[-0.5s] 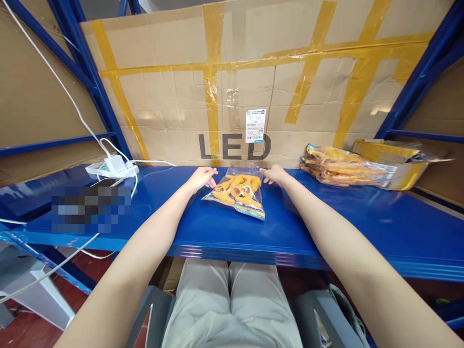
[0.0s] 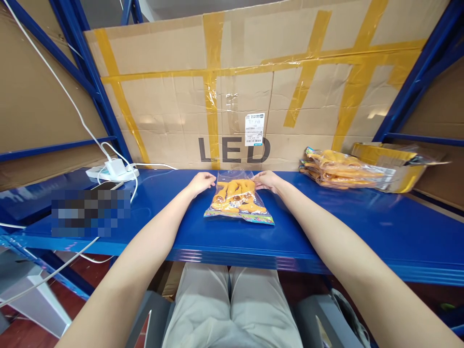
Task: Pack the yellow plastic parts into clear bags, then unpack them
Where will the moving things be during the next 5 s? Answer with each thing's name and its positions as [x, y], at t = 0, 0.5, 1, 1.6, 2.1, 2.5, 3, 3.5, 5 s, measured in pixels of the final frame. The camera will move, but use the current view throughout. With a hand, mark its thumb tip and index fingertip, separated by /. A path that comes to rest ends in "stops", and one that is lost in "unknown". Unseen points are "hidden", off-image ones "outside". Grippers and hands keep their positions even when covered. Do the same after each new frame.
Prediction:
clear plastic bag with colorful header: [237, 197] [232, 203] [231, 203] [230, 203] [231, 205] [231, 203] [227, 204] [232, 208] hidden
left hand: [217, 177]/[217, 181] [213, 182]/[209, 184] [217, 183]/[210, 184] [218, 184]/[215, 180] [213, 186]/[215, 182] [208, 185]/[213, 187] [208, 184]/[212, 188] [217, 179]/[222, 184] [199, 175]/[208, 178]
right hand: [251, 181]/[252, 179] [244, 181]/[245, 180] [245, 182]/[247, 181] [244, 182]/[243, 179] [247, 184]/[248, 181] [251, 188]/[250, 185] [237, 185]/[251, 187] [245, 185]/[242, 186] unknown

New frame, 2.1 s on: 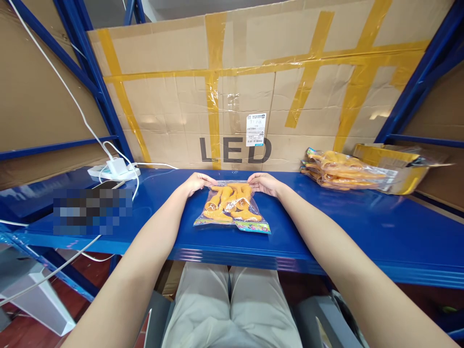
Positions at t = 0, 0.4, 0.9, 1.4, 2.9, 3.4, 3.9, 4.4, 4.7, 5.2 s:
clear plastic bag with colorful header: [231, 205] [232, 203] [228, 204] [232, 208] hidden [345, 152] [342, 155] stops
left hand: [214, 186]/[216, 182] [209, 185]/[214, 186] [209, 184]/[213, 187] [218, 178]/[223, 184] [200, 174]/[208, 177] [202, 175]/[210, 178] [206, 178]/[212, 179] [177, 161]/[162, 145] [154, 173]/[131, 163] [149, 172]/[129, 164]
right hand: [248, 184]/[249, 181] [252, 188]/[251, 185] [238, 185]/[252, 187] [246, 185]/[243, 186] unknown

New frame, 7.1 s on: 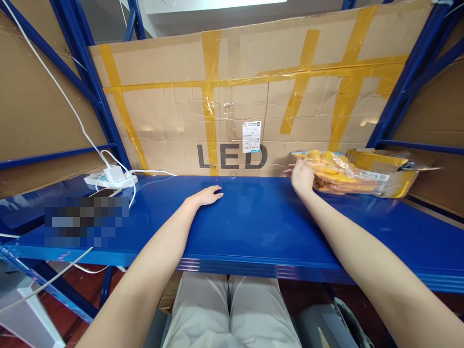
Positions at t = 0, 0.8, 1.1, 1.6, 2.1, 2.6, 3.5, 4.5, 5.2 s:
clear plastic bag with colorful header: [330, 162] [239, 189] [243, 183] [241, 184] [238, 180] [238, 175] [238, 170] [231, 165] [242, 181]
bunch of yellow plastic parts: hidden hidden hidden hidden hidden hidden [240, 179] [246, 192] [246, 192]
left hand: [224, 193]/[222, 187] [223, 197]/[226, 188] [234, 193]/[233, 197] [236, 188]/[236, 192] [223, 186]/[225, 187] [224, 176]/[232, 169] [226, 168]/[228, 162] [211, 152]/[225, 157] [225, 173]/[229, 170]
right hand: [298, 157]/[286, 168] [259, 180]/[253, 189] [257, 182]/[252, 182] [242, 193]/[235, 186] [249, 181]/[245, 182] [253, 168]/[251, 172] [255, 167]/[248, 158] [249, 179]/[238, 170] [258, 162]/[260, 171]

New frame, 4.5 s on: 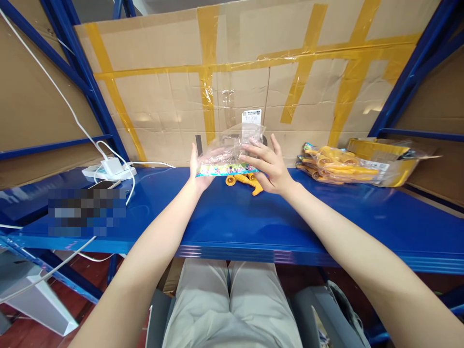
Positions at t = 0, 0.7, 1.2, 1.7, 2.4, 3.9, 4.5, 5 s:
clear plastic bag with colorful header: [231, 155] [241, 172] [240, 173] [237, 165] [234, 161] [242, 166] [237, 146] [149, 154]
left hand: [210, 141]/[224, 147] [224, 163]/[228, 161] [223, 157]/[221, 166] [213, 154]/[210, 165] [209, 153]/[208, 162] [217, 161]/[211, 153] [228, 170]/[246, 158] [155, 174]/[164, 171]
right hand: [248, 168]/[237, 159] [258, 152]/[259, 161] [264, 147]/[265, 162] [259, 150]/[261, 160] [254, 155]/[256, 162] [261, 153]/[259, 158] [266, 154]/[262, 153] [251, 163]/[250, 164]

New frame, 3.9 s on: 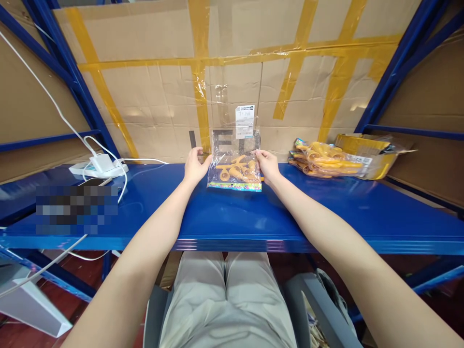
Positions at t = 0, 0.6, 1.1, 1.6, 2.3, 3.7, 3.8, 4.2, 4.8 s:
clear plastic bag with colorful header: [235, 160] [230, 140] [141, 149] [137, 158] [139, 155] [141, 166] stops
clear plastic bag with colorful header: [326, 153] [326, 153] [326, 153] [326, 153] [326, 153] [325, 153] [325, 152] [318, 154] [242, 151]
left hand: [211, 156]/[205, 149] [222, 165]/[240, 153] [148, 171]/[157, 167] [160, 177]/[157, 176] [150, 177]/[152, 175] [252, 187]/[253, 178] [251, 186]/[252, 178] [243, 180]/[245, 177] [230, 161]/[237, 158]
right hand: [254, 148]/[252, 154] [259, 149]/[256, 148] [244, 158]/[243, 159] [243, 159]/[241, 161] [238, 174]/[244, 179] [314, 157]/[300, 157] [311, 154]/[297, 158] [297, 142]/[285, 152] [253, 138]/[246, 148]

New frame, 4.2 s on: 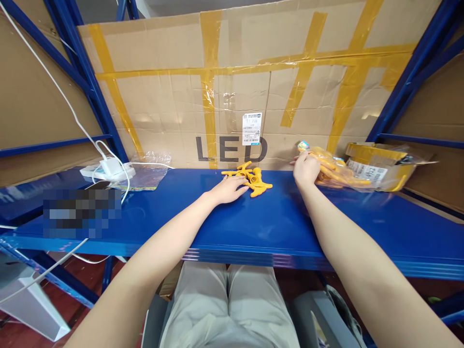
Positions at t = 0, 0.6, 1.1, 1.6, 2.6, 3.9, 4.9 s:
clear plastic bag with colorful header: [330, 164] [251, 159] [236, 163] [231, 170] [233, 167] [235, 164] [232, 154]
left hand: [249, 187]/[252, 184] [236, 167]/[244, 165] [219, 154]/[231, 151] [223, 169]/[225, 164] [215, 164]/[222, 172] [214, 152]/[221, 157] [202, 141]/[214, 146]
right hand: [306, 150]/[293, 160] [261, 146]/[254, 156] [258, 153]/[255, 163] [248, 166]/[251, 164] [250, 170]/[246, 171] [254, 158]/[255, 163] [255, 154]/[252, 154]

